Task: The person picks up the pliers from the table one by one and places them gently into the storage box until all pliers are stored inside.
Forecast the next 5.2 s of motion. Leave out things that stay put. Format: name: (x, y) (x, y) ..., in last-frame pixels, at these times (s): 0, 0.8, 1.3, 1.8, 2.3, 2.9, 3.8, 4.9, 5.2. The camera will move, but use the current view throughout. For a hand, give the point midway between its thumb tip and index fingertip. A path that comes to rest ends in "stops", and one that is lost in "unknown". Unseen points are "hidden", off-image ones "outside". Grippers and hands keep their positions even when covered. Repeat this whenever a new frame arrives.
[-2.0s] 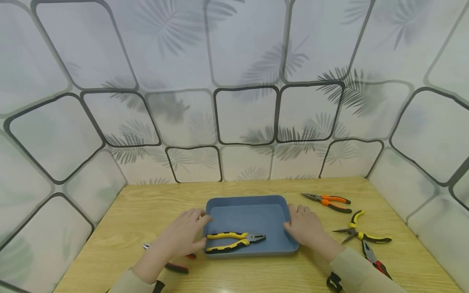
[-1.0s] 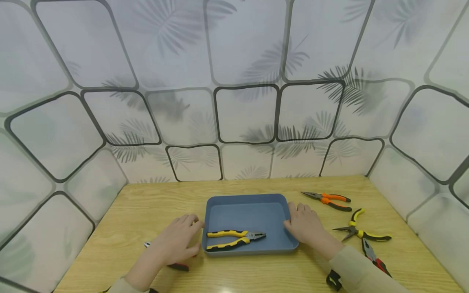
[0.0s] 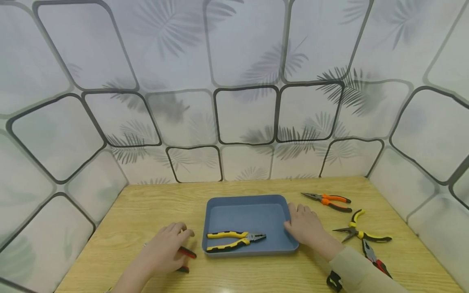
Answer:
red and black combination pliers: (170, 256) (170, 256) (170, 256) (171, 256) (170, 257) (171, 256) (172, 251) (173, 238) (174, 237)
left hand: (191, 247) (187, 251) (184, 257) (182, 260) (181, 261) (183, 261) (186, 253) (189, 240) (190, 239)

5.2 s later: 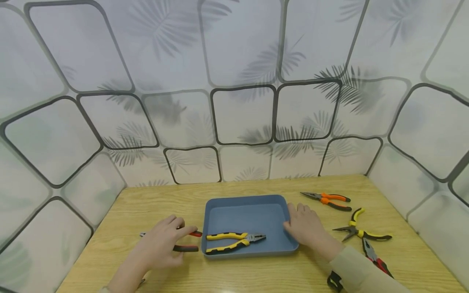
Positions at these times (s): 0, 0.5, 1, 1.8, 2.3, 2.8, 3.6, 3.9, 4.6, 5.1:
red and black combination pliers: (172, 239) (177, 235) (180, 233) (185, 230) (188, 227) (191, 224) (198, 223) (202, 222) (208, 223) (214, 222)
left hand: (189, 241) (194, 237) (198, 236) (202, 234) (207, 228) (209, 226) (215, 225) (219, 225) (225, 226) (230, 225)

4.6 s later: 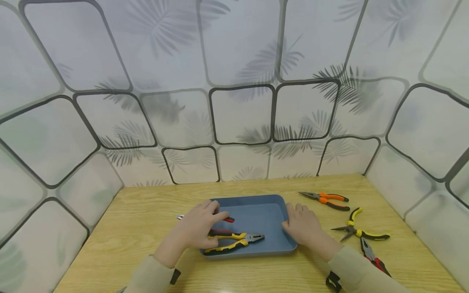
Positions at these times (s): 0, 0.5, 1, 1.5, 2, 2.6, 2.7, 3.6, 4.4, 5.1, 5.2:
red and black combination pliers: (207, 223) (213, 222) (219, 221) (224, 220) (228, 219) (231, 220) stops
left hand: (224, 226) (229, 225) (236, 225) (241, 223) (244, 222) (248, 223) (248, 223) (242, 220) stops

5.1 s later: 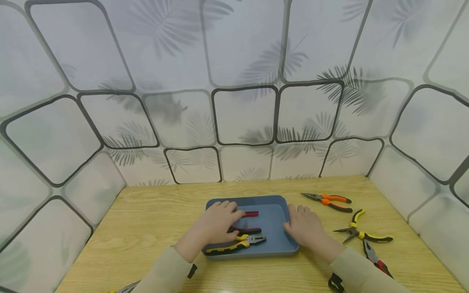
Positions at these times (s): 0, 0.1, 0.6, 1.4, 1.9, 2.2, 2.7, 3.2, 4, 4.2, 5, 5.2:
left hand: (242, 223) (241, 223) (238, 224) (230, 227) (226, 230) (224, 231) (218, 232) (210, 231) (199, 234) (196, 235) (186, 239) (184, 241)

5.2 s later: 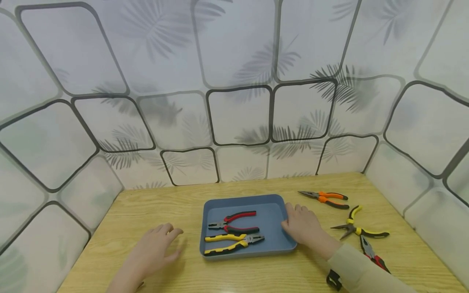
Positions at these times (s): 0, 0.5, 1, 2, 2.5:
left hand: (182, 242) (176, 243) (168, 244) (146, 252) (139, 255)

